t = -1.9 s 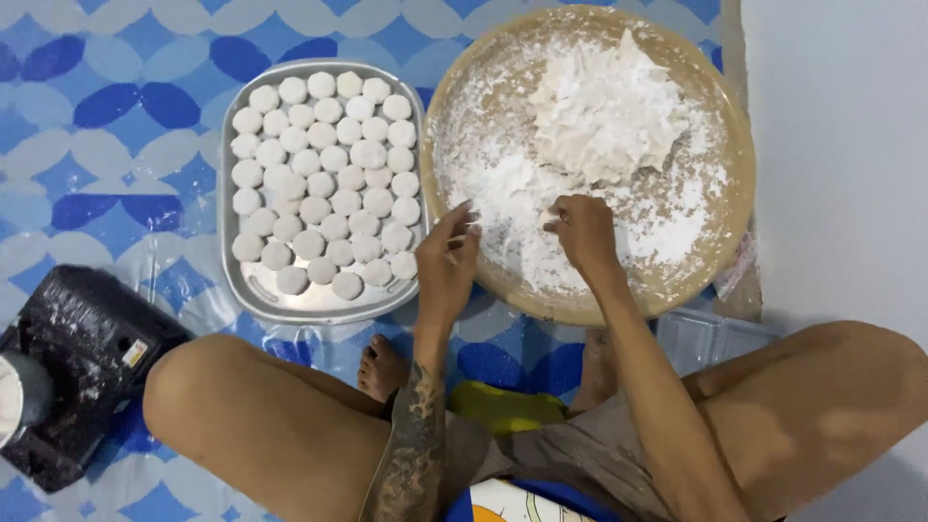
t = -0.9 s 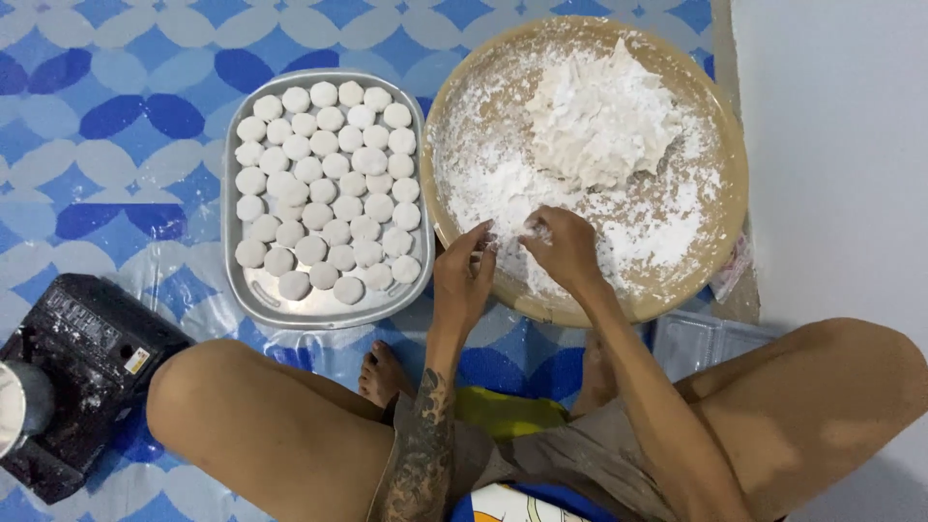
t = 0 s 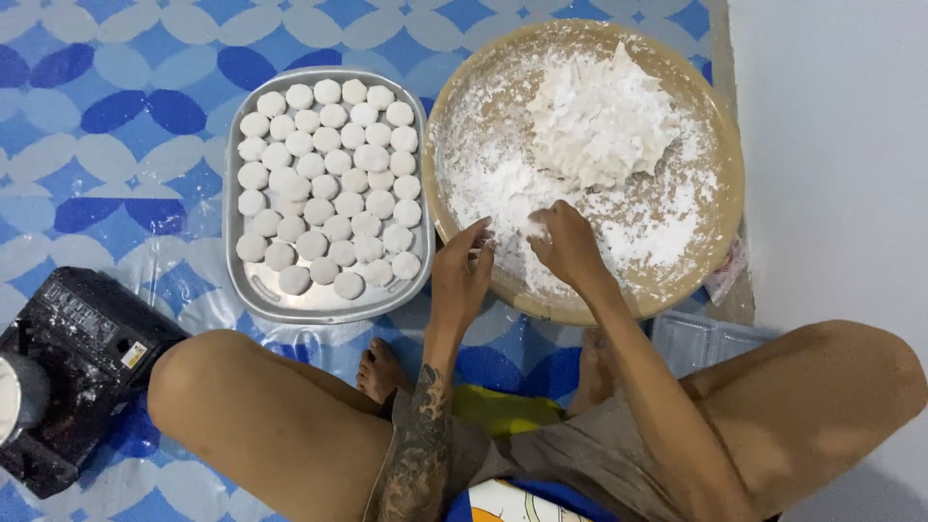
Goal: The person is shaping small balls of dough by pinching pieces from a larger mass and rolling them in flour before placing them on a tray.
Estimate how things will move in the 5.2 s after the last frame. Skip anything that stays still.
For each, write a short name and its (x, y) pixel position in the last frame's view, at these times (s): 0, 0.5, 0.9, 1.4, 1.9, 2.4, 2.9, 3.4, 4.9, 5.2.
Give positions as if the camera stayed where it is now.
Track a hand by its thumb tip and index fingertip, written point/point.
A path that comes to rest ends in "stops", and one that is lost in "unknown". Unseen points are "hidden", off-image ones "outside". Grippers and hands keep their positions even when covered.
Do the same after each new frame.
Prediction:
left hand: (490, 244)/(489, 219) (492, 243)/(493, 218) (489, 244)/(490, 217) (490, 244)/(492, 218) (488, 246)/(489, 220) (486, 244)/(487, 219) (488, 247)/(489, 222) (489, 247)/(492, 222) (523, 240)/(517, 226) (531, 241)/(528, 230)
right hand: (533, 242)/(533, 226) (526, 234)/(525, 236) (522, 229)/(529, 204) (525, 237)/(526, 230) (523, 220)/(524, 217) (527, 221)/(535, 203) (540, 221)/(545, 208) (525, 206)/(529, 203) (531, 237)/(540, 229) (548, 225)/(554, 221)

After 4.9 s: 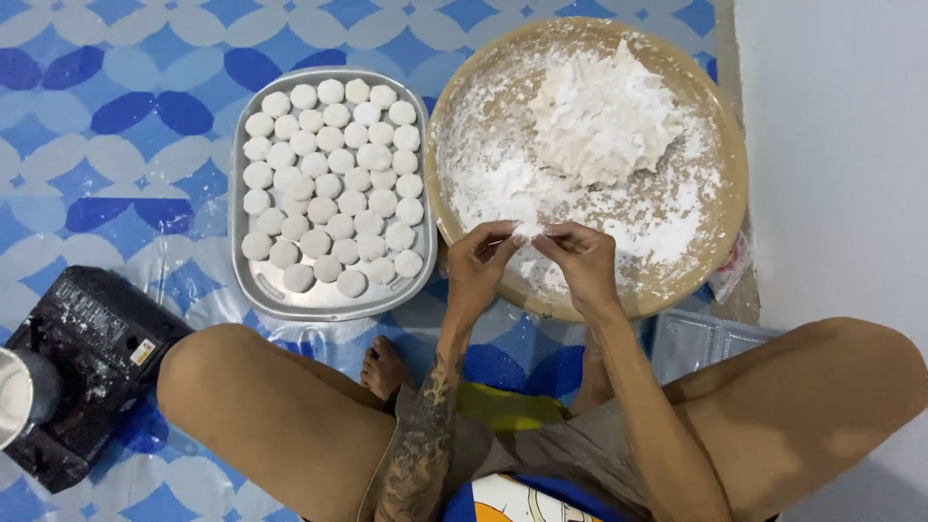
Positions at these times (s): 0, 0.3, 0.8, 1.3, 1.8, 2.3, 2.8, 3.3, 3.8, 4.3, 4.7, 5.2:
right hand: (532, 236)/(541, 228) (549, 224)/(555, 220) (539, 231)/(551, 228) (524, 239)/(534, 222) (523, 239)/(532, 224) (536, 230)/(546, 221) (535, 230)/(542, 224) (521, 238)/(532, 225) (528, 230)/(540, 220) stops

